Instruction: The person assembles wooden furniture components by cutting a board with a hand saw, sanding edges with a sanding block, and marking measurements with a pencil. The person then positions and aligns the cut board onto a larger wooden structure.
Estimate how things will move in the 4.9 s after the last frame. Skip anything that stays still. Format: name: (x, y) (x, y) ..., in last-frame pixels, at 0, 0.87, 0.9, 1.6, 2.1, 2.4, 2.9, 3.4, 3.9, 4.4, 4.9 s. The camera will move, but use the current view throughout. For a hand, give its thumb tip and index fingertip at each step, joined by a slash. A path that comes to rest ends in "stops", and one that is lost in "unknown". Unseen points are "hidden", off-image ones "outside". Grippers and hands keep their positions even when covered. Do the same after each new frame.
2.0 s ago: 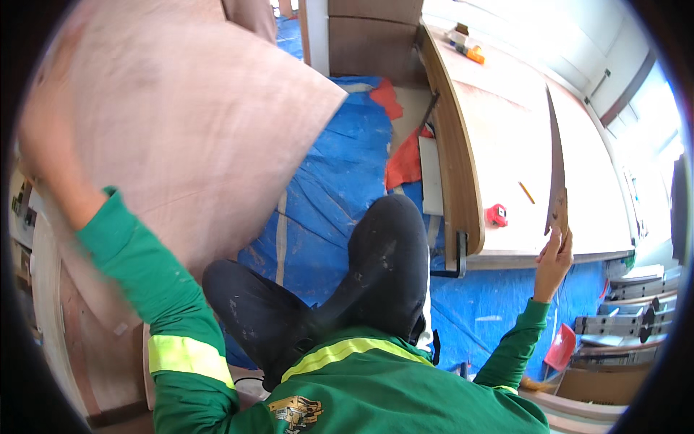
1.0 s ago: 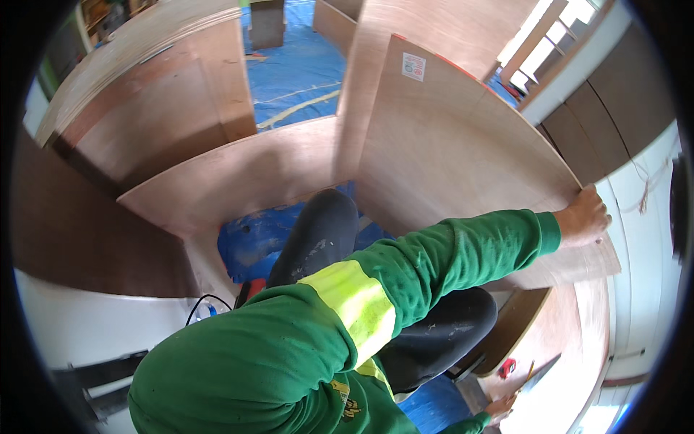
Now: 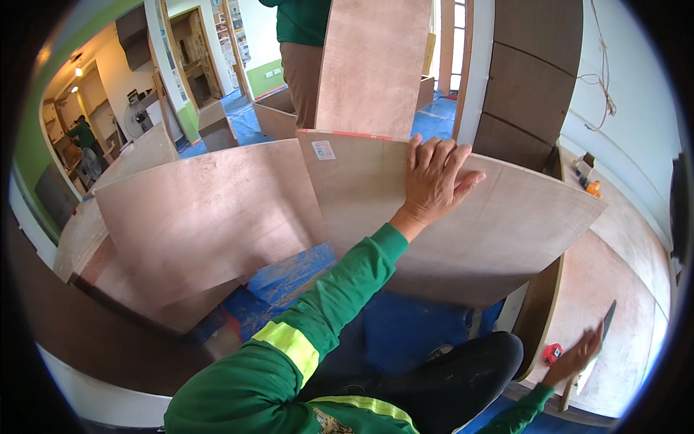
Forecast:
plywood board with sticker and red edge marks: (450, 222) (483, 223) (486, 218) (461, 218) (464, 217) (466, 216) (456, 226) (460, 220) (460, 215) (462, 222) (467, 220)
left hand: (481, 174)/(465, 145) (455, 156)/(440, 132) (456, 153)/(441, 129) (479, 137)/(468, 115) (465, 130)/(453, 107) (466, 132)/(454, 109) (469, 134)/(452, 106) (469, 129)/(453, 100) (477, 161)/(464, 129) (480, 182)/(468, 151) (478, 182)/(467, 148)
right hand: (583, 335)/(592, 326) (388, 317)/(393, 311) (391, 315)/(397, 309) (407, 318)/(415, 308) (392, 325)/(396, 319) (396, 322)/(400, 317) (385, 339)/(382, 332) (385, 338)/(385, 335) (391, 341)/(391, 334) stops

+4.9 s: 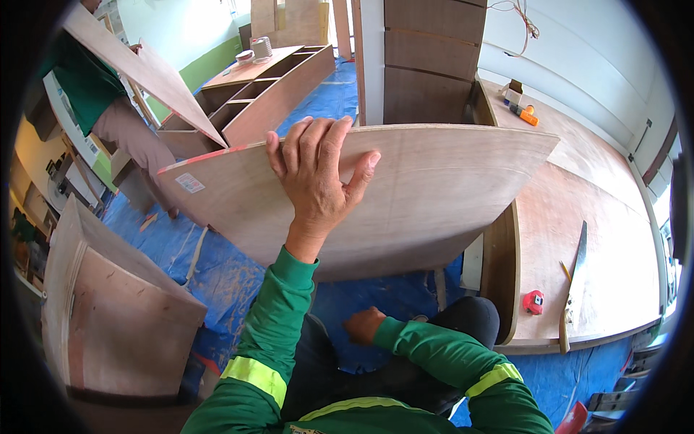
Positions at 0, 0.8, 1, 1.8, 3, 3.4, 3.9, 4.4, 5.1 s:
plywood board with sticker and red edge marks: (374, 206) (359, 209) (354, 213) (426, 203) (427, 202) (423, 201) (416, 182) (410, 167) (367, 153)
left hand: (376, 155)/(348, 119) (378, 153)/(349, 120) (376, 155)/(347, 121) (347, 143)/(325, 111) (346, 142)/(325, 112) (338, 139)/(318, 110) unknown
right hand: (353, 340)/(353, 329) (354, 341)/(353, 329) (353, 344)/(353, 330) (339, 334)/(339, 329) (339, 332)/(340, 326) (338, 333)/(340, 327) (337, 344)/(338, 339) (329, 312)/(335, 305) (398, 117)/(398, 73)

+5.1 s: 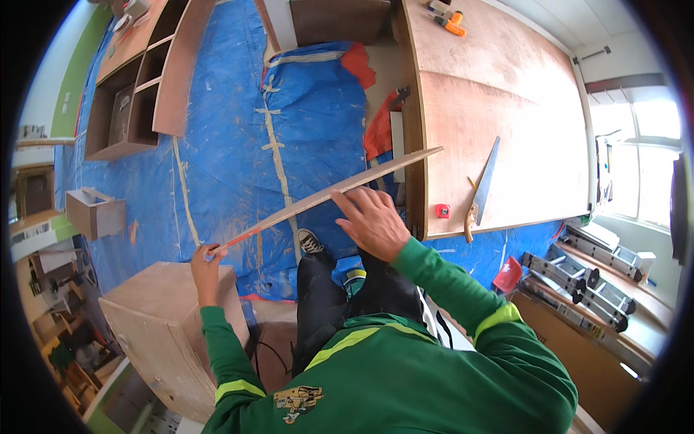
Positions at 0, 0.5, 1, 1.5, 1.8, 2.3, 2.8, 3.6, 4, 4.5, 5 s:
plywood board with sticker and red edge marks: (320, 199) (323, 198) (233, 229) (285, 204) (292, 210) (300, 207) (301, 198) (301, 200) (315, 204) (336, 207) (330, 189)
wooden hand plane: hidden hidden hidden hidden (174, 404) (174, 404) (177, 398) (201, 416) (192, 227) (324, 174) (332, 171)
left hand: (223, 252)/(215, 246) (225, 242)/(222, 236) (349, 226)/(331, 224) (398, 194)/(391, 194) (364, 217)/(360, 201) (187, 350)/(181, 355) (179, 394)/(176, 401) (206, 406)/(203, 408) (207, 239)/(204, 228) (310, 188)/(301, 181) (315, 185)/(309, 178)
right hand: (342, 223)/(335, 192) (326, 202)/(323, 201) (365, 193)/(358, 183) (394, 188)/(390, 182) (417, 197)/(413, 191) (390, 206)/(382, 197) (355, 199)/(366, 197) (327, 196)/(325, 188) (354, 199)/(351, 194) (389, 205)/(387, 200) (398, 170)/(400, 174)

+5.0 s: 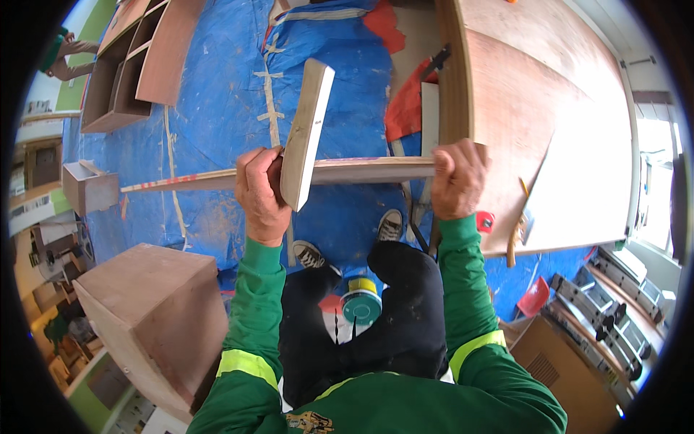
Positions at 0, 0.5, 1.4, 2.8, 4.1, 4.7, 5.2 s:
plywood board with sticker and red edge marks: (314, 171) (348, 130) (323, 151) (309, 205) stops
wooden hand plane: (306, 136) (249, 138) (290, 160) (325, 316) (232, 156) (266, 128) (235, 102)
yellow pencil: (524, 187) (524, 187) hidden (423, 323) (280, 218) (276, 140) (274, 134)
left hand: (286, 162)/(273, 148) (255, 137)/(227, 138) (268, 182)/(259, 166) (287, 300)/(294, 317) (157, 188)/(193, 94) (202, 139)/(241, 64) (154, 118)/(199, 40)
right hand: (435, 148)/(437, 157) (439, 128)/(445, 128) (510, 204)/(524, 197) (412, 311)/(408, 296) (308, 211)/(294, 187) (301, 142)/(303, 129) (303, 130)/(291, 114)

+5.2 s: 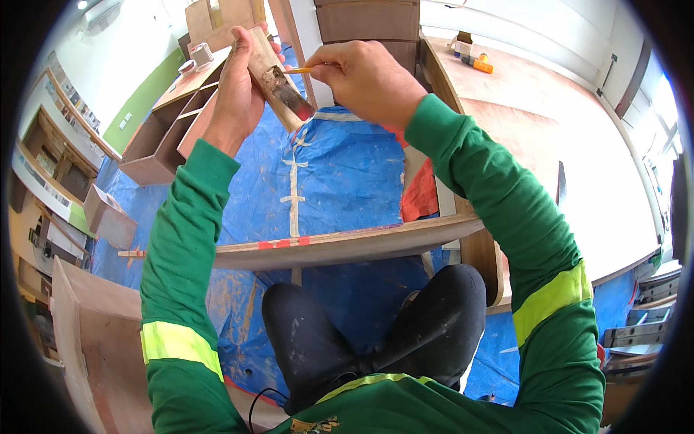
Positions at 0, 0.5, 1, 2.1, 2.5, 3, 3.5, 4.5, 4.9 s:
wooden hand plane: (274, 81) (293, 82) (286, 81) (287, 86) (291, 77) (289, 74) (282, 71) stops
yellow pencil: (300, 71) (303, 73) (300, 67) (305, 87) (299, 67) (298, 64) (298, 57) (293, 68) (290, 69)
left hand: (234, 32)/(268, 26) (257, 29)/(290, 28) (246, 27)/(283, 25) (250, 36)/(283, 28) (255, 27)/(282, 21) (249, 26)/(275, 15) (233, 26)/(265, 19) (238, 24)/(274, 15) (243, 23)/(275, 12)

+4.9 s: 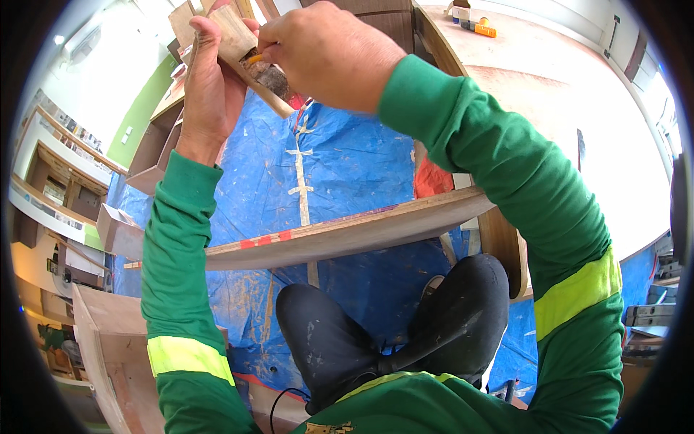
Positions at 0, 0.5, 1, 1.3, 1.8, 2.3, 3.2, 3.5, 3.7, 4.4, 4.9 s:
yellow pencil: (255, 59) (254, 54) (250, 47) (255, 52) (265, 28) (255, 41) (256, 42) (257, 48) (258, 51) (265, 52) (260, 56)
left hand: (188, 23)/(232, 1) (187, 21)/outside (180, 21)/outside (183, 20)/outside (178, 23)/outside (181, 20)/(219, 1) (183, 22)/(221, 1) (193, 20)/outside (191, 24)/outside (191, 32)/outside (204, 33)/outside
right hand: (292, 63)/(293, 56) (290, 62)/(285, 57) (288, 59)/(285, 50) (288, 53)/(277, 53) (303, 17)/(308, 22) (282, 48)/(274, 38) (288, 44)/(283, 36) (282, 48)/(273, 46) (283, 40)/(271, 45) (282, 32)/(288, 45) (277, 43)/(285, 42)

